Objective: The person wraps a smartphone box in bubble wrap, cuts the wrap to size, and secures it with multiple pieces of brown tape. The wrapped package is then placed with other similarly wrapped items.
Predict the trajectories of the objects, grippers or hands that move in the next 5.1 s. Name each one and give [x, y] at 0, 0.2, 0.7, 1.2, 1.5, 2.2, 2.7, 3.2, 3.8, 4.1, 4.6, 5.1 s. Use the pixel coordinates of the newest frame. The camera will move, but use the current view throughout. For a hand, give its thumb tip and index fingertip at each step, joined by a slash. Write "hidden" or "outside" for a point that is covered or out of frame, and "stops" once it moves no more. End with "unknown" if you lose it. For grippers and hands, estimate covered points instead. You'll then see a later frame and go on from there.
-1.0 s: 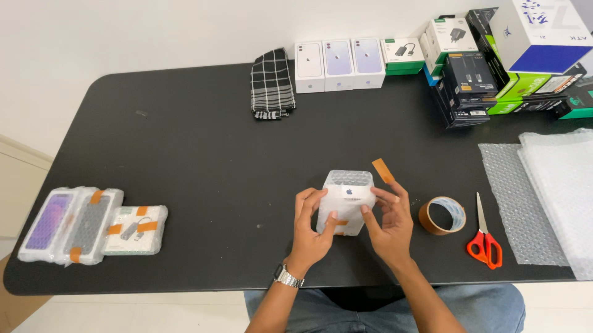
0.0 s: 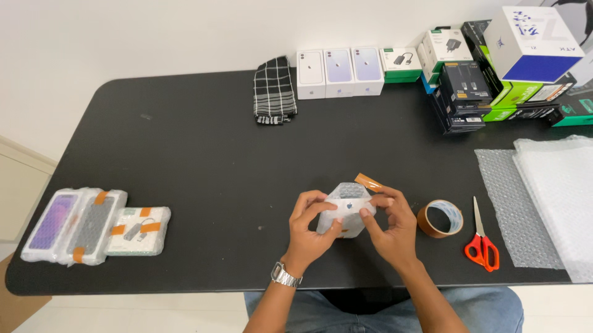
bubble-wrapped white smartphone box: [345, 213] [344, 214] [343, 217] [341, 219] [341, 220] [341, 222] [341, 215] [337, 212] [332, 210] stops
strip of brown tape: [368, 182] [366, 185] [363, 189] [351, 186] [353, 186] [352, 190] [351, 177] [342, 172] [346, 194] [343, 195] [346, 198] [338, 202]
left hand: [340, 216]/[336, 208] [340, 212]/[333, 210] [340, 210]/[329, 207] [339, 212]/[342, 195] [337, 209]/[344, 197] [337, 216]/[340, 209] [347, 245]/[349, 220] [344, 256]/[354, 213] [334, 232]/[346, 209] stops
right hand: [364, 210]/[371, 205] [362, 211]/[369, 208] [363, 208]/[367, 206] [355, 211]/[350, 195] [360, 209]/[356, 198] [357, 219]/[348, 203] [361, 205]/[349, 201] [349, 196]/[343, 196] [349, 199]/[360, 183] [342, 198]/[357, 186] [337, 199]/[356, 184] [347, 202]/[346, 199]

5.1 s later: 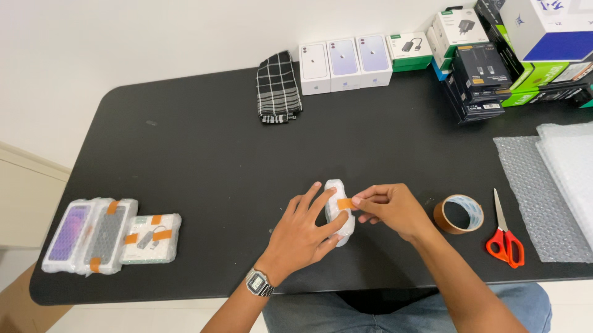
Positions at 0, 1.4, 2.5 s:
bubble-wrapped white smartphone box: [339, 213] [331, 211] [361, 196]
strip of brown tape: [347, 203] [332, 200] hidden
left hand: [339, 234]/[352, 211] [337, 228]/[336, 210] [347, 213]/[341, 196]
right hand: [356, 204]/[354, 200] [351, 226]/[354, 225] [392, 222]/[388, 204]

